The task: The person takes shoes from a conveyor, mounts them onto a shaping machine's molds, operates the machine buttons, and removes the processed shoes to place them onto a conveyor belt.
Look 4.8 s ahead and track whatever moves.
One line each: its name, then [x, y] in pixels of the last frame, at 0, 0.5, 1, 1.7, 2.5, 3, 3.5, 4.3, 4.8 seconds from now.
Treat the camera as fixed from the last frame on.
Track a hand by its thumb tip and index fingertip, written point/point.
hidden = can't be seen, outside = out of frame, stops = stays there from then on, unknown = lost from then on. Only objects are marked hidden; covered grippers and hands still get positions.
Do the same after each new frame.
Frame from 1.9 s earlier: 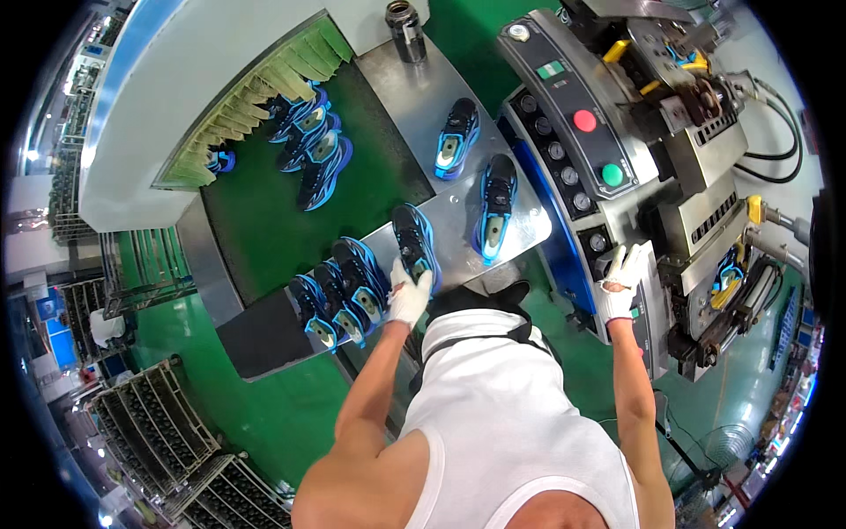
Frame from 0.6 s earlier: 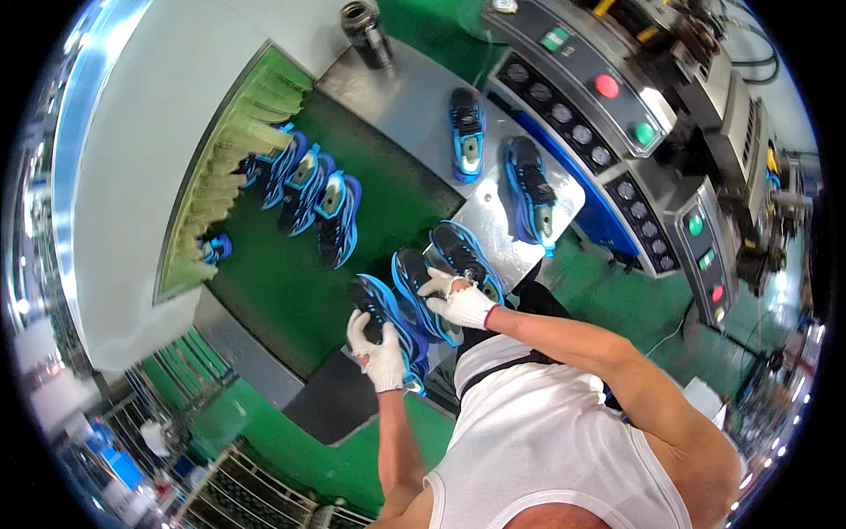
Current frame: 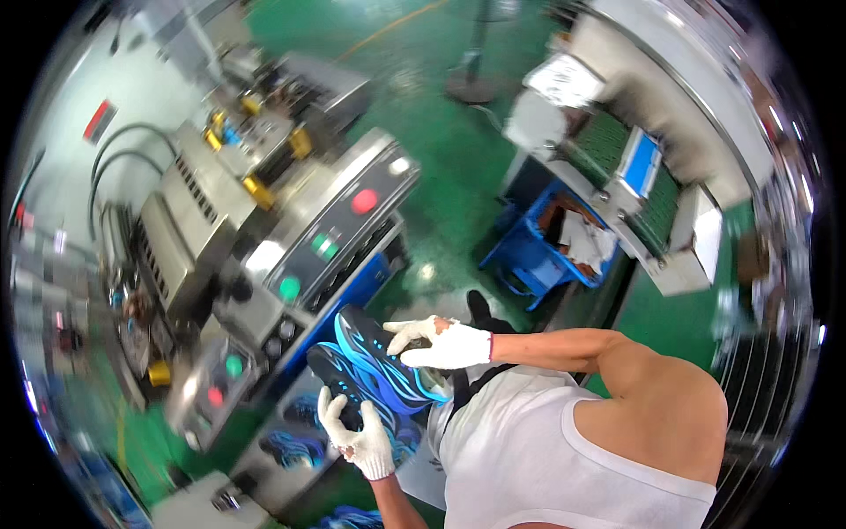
black and blue sneaker: [354, 394] [590, 140] [615, 124] hidden hidden [610, 115] [610, 115] hidden hidden
black and blue sneaker: [383, 360] [658, 203] [666, 185] hidden hidden [666, 173] [666, 173] hidden hidden
black and blue sneaker: [456, 457] [456, 457] [456, 457] [456, 457] [381, 455] [404, 280] [574, 150] [605, 117] hidden
black and blue sneaker: [365, 402] [365, 402] [365, 402] [365, 402] [353, 409] [461, 244] [659, 221] hidden hidden
left hand: [367, 414]/[345, 408] [595, 154]/[595, 128] [611, 141]/[599, 115] [418, 508]/[420, 519] [385, 460]/[378, 470] [410, 310]/[384, 281] [572, 166]/[559, 134] [581, 170]/[581, 149] [303, 436]/[310, 441]
right hand: [412, 370]/[401, 361] [672, 221]/[672, 211] [675, 164]/[688, 164] [387, 364]/[360, 349] [357, 407]/[343, 382] [473, 259]/[486, 227] [659, 231]/[679, 232] [643, 153]/[658, 145] [407, 245]/[397, 226]

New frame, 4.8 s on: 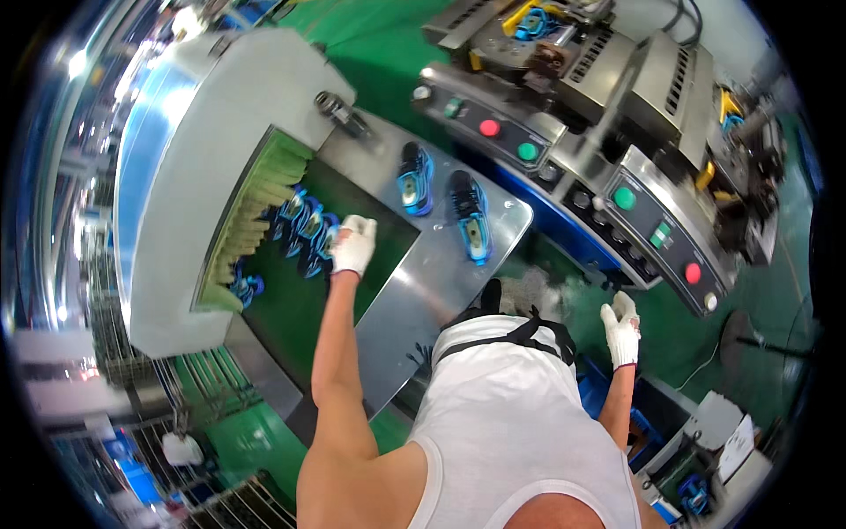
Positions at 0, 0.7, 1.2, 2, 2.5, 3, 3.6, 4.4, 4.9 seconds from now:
black and blue sneaker: [321, 246] [344, 261] [418, 180] [657, 134] [614, 53] [553, 29] [560, 23] [537, 2] [537, 2]
black and blue sneaker: [303, 227] [303, 227] [303, 227] [303, 227] [303, 227] [303, 227] [303, 227] [311, 254] [340, 251]
black and blue sneaker: [534, 22] [534, 22] [534, 22] [541, 18] outside [373, 275] [394, 341] [384, 337] [384, 337]
left hand: [376, 222]/[369, 228] [337, 266]/[334, 266] [409, 185]/[413, 180] [542, 30]/[519, 10] [483, 14]/outside [372, 287]/[347, 294] [404, 348]/[385, 357] [329, 239]/[314, 249] [369, 254]/[364, 249]
right hand: [608, 310]/[623, 294] [531, 274]/[542, 253] [432, 220]/[435, 183] [665, 175]/[649, 150] [622, 85]/[615, 80] [549, 26]/[553, 25] [547, 12]/[552, 16] [549, 205]/[560, 172] [449, 284]/[462, 242]

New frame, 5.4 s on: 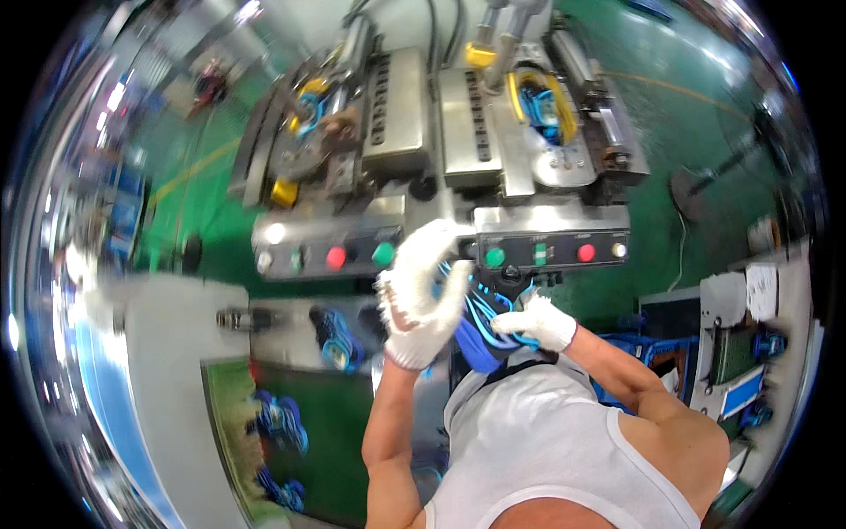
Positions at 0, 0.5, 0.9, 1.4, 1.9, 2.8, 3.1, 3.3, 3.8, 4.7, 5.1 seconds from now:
black and blue sneaker: [398, 339] [398, 339] [398, 339] [398, 339] [398, 339] [398, 339] [392, 335] [423, 350] [693, 384] [724, 450] hidden
black and blue sneaker: [486, 317] [634, 248] [636, 233] [538, 104] [541, 103] [540, 103] [540, 103] [540, 103] [540, 103] [540, 103] hidden
black and blue sneaker: [539, 108] [532, 108] [530, 105] [434, 297] [394, 403] [383, 383] [376, 389] [378, 381] [382, 382] [390, 382] [394, 391]
left hand: [457, 265]/[450, 239] [543, 117]/[514, 110] [520, 100]/[514, 99] [431, 335]/[411, 330] [406, 411]/[385, 432] [411, 385]/[390, 389] [406, 387]/[388, 390] [409, 387]/[382, 391] [384, 390]/[372, 395] [410, 383]/[385, 401] [340, 463]/[339, 467]
right hand: [492, 327]/[484, 301] [629, 291]/[628, 299] [626, 278]/[630, 299] [541, 105]/[548, 104] [523, 116]/[534, 111] [428, 322]/[421, 287] [421, 334]/[420, 326] [451, 342]/[452, 332] [674, 397]/[666, 400] [652, 323]/[670, 297] [487, 370]/[478, 337]

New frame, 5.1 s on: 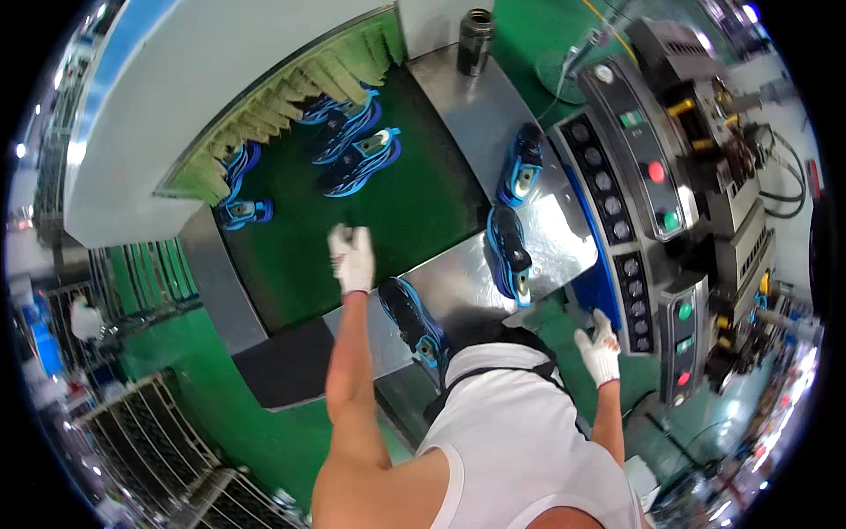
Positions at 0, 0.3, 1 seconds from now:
black and blue sneaker: [245, 213] [245, 213] [322, 252]
left hand: [360, 236]/[341, 235] [236, 241]/[211, 251] [304, 248]/[300, 250]
right hand: [580, 334]/[600, 310] [565, 341]/[579, 316] [526, 294]/[540, 265]

